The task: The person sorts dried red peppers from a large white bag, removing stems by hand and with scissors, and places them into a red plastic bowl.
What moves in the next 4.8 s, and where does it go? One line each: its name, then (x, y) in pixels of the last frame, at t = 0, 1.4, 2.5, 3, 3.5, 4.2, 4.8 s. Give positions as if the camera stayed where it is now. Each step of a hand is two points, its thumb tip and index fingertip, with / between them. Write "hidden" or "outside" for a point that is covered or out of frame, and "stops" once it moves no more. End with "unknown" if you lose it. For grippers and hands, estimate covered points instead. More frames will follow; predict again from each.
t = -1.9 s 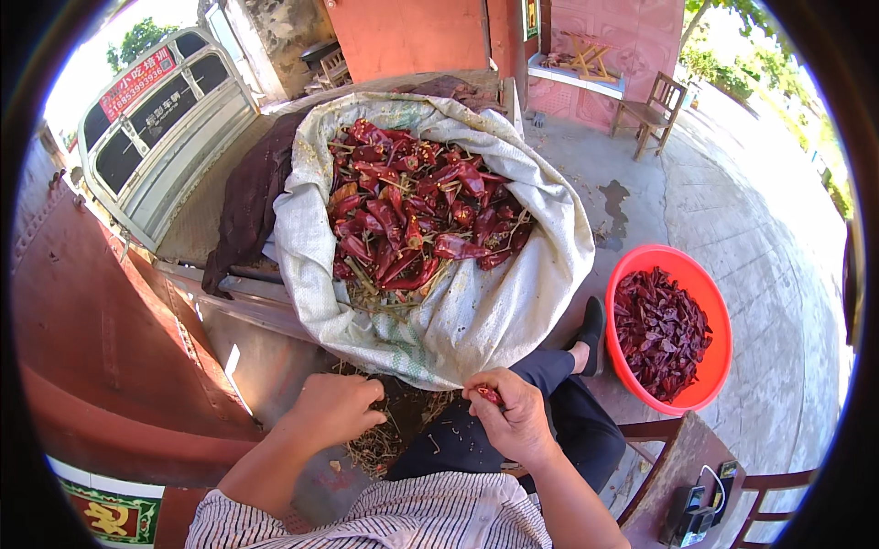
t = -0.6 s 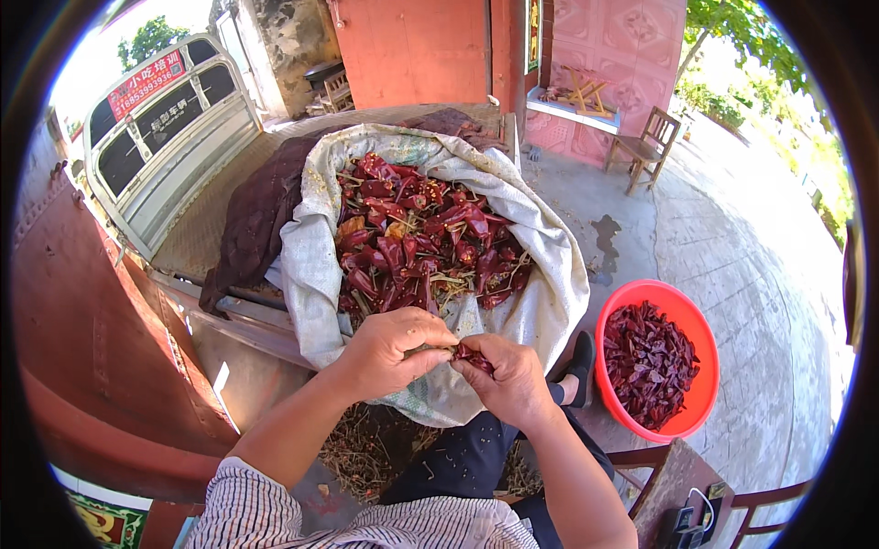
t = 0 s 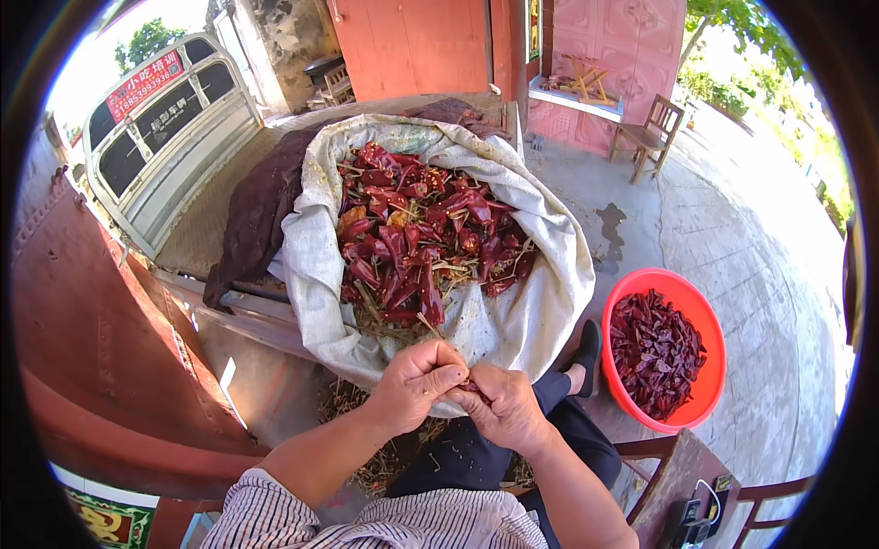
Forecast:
dried red pepper: (470, 386) (491, 413) hidden hidden hidden hidden hidden
dried red pepper: hidden (458, 297) (495, 413) (481, 415) (481, 443) hidden hidden
left hand: (454, 373)/(453, 378) (438, 330)/(451, 319) (461, 423)/(474, 402) (454, 411)/(459, 405) (430, 387)/(432, 398) (389, 417)/(380, 404) (397, 353)/(394, 347)
right hand: (446, 398)/(461, 393) (463, 428)/(473, 416) (472, 427)/(481, 398) (448, 426)/(473, 419) (460, 453)/(470, 444) (666, 369)/(674, 351) (489, 405)/(489, 391)

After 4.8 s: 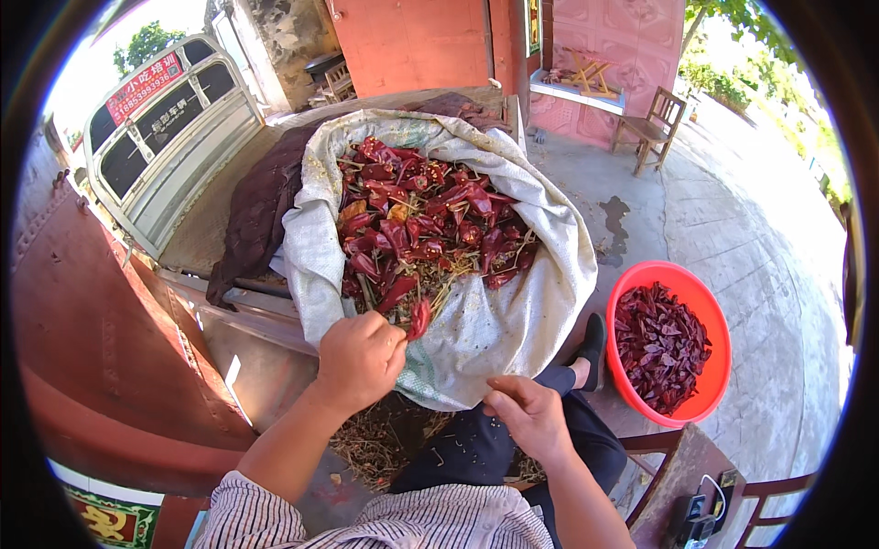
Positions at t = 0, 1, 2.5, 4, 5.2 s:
dried red pepper: (419, 318) (452, 404) hidden hidden hidden
dried red pepper: (397, 292) (397, 292) (448, 361) (463, 403) (467, 424)
left hand: (398, 346)/(394, 340) (440, 372)/(442, 373) (422, 392)/(423, 386) (442, 392)/(447, 384) (425, 383)/(421, 378)
right hand: (491, 398)/(491, 383) (432, 395)/(430, 406) (444, 363)/(440, 369) (442, 415)/(453, 410) (448, 427)/(456, 422)

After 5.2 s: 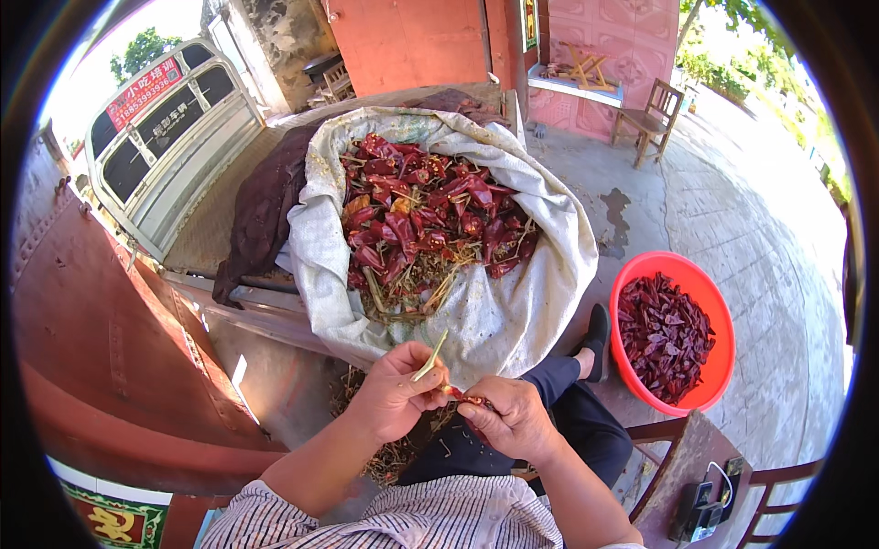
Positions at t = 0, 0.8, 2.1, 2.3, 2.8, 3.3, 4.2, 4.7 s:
dried red pepper: hidden hidden (473, 310) (484, 313) (498, 315) (512, 326) (513, 314) hidden
dried red pepper: hidden hidden hidden hidden hidden hidden (472, 327) (490, 339)
left hand: (432, 371)/(428, 366) (345, 409)/(351, 401) (460, 326)/(468, 299) (465, 325)/(472, 301) (448, 304)/(451, 303) (378, 373)/(377, 352) (455, 355)/(443, 345) (467, 346)/(470, 333)
right hand: (455, 414)/(463, 409) (654, 334)/(666, 309) (480, 319)/(480, 295) (483, 322)/(482, 303) (496, 322)/(490, 313) (507, 340)/(507, 319) (484, 312)/(483, 301) (459, 353)/(467, 338)

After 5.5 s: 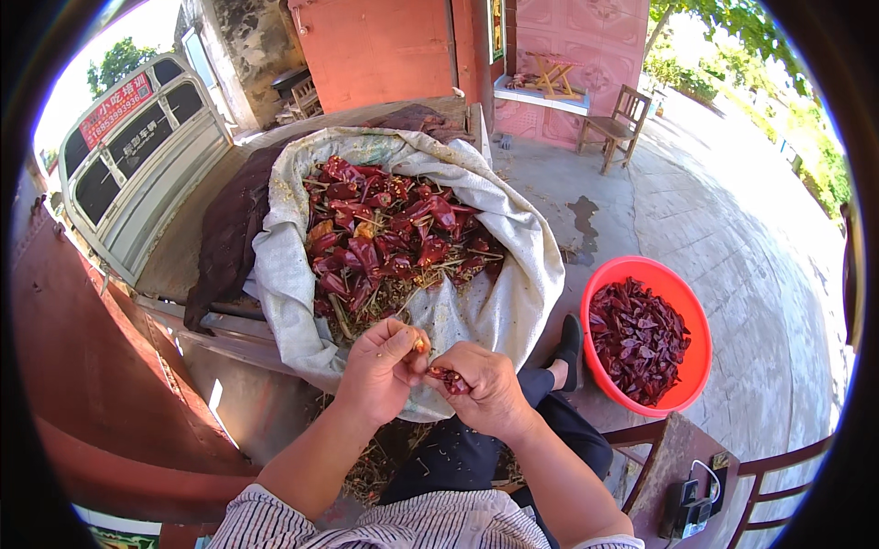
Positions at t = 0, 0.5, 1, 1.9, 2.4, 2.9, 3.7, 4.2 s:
dried red pepper: hidden hidden (423, 262) (446, 404) (434, 387) (505, 366) hidden hidden
left hand: (400, 332)/(401, 341) (343, 409)/(342, 389) (405, 280)/(405, 267) (429, 382)/(438, 368) (425, 377)/(430, 381) (348, 422)/(347, 425) (488, 273)/(502, 263) (400, 260)/(409, 260)
right hand: (441, 386)/(438, 376) (646, 327)/(666, 294) (503, 393)/(499, 383) (421, 390)/(422, 396) (421, 403)/(435, 403) (495, 366)/(502, 346) (527, 271)/(552, 261) (556, 251)/(550, 257)

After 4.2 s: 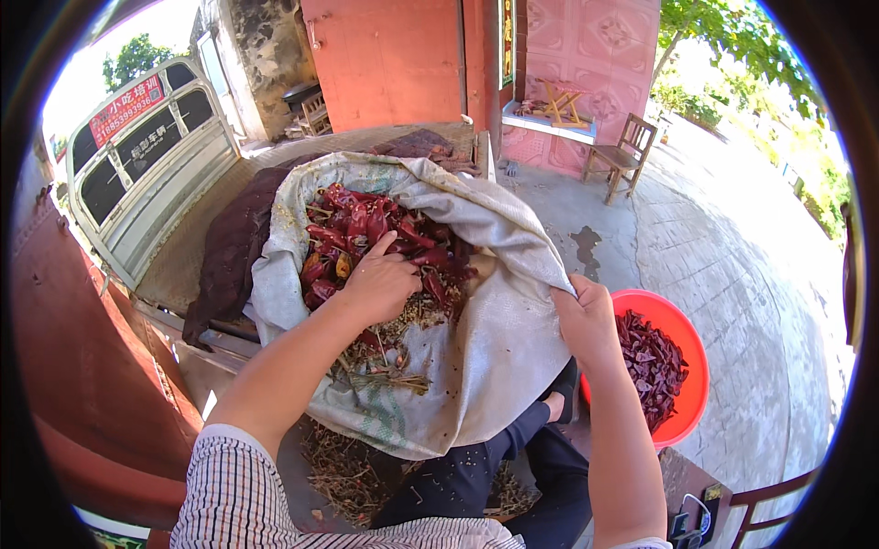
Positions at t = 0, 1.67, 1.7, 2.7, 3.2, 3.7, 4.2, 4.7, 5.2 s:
dried red pepper: hidden (443, 367) (445, 368) (446, 402) (447, 413) (487, 370) (486, 372) (469, 410) hidden
dried red pepper: hidden hidden hidden (462, 371) (462, 371) (461, 379) (460, 385) (450, 416) (460, 439)
left hand: (399, 293)/(408, 293) (418, 349)/(427, 345) (419, 349)/(428, 345) (432, 389)/(438, 385) (435, 396)/(433, 406) (376, 462)/(369, 457) (401, 435)/(401, 415) (435, 414)/(437, 406) (435, 422)/(435, 428)
right hand: (555, 293)/(548, 298) (448, 375)/(440, 370) (450, 376)/(442, 371) (448, 410)/(443, 402) (433, 427)/(451, 426) (472, 378)/(481, 367) (463, 386)/(474, 375) (440, 428)/(454, 412) (439, 448)/(452, 441)

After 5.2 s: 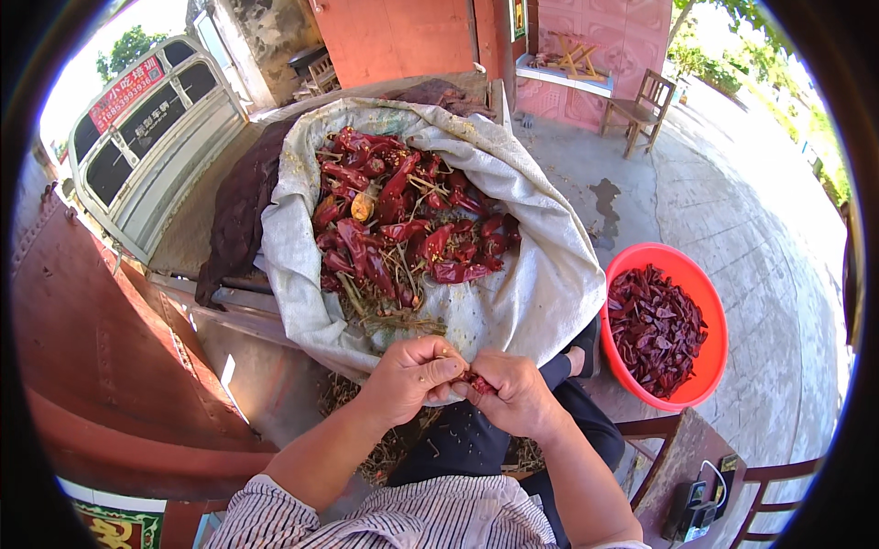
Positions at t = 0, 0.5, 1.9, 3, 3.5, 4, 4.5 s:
dried red pepper: (479, 383) (613, 332) hidden hidden hidden hidden hidden
dried red pepper: hidden hidden (458, 367) (500, 400) hidden hidden hidden
dried red pepper: (448, 272) (448, 272) (448, 272) (448, 272) (448, 272) (444, 270) (470, 360)
left hand: (453, 365)/(453, 372) (371, 424)/(376, 407) (433, 372)/(430, 357) (413, 349)/(417, 359) (385, 388)/(385, 369) (419, 281)/(415, 272) (442, 366)/(440, 353)
right hand: (457, 394)/(471, 386) (577, 333)/(588, 307) (436, 390)/(440, 351) (475, 399)/(486, 390) (657, 329)/(671, 305) (567, 384)/(568, 375) (466, 377)/(474, 353)

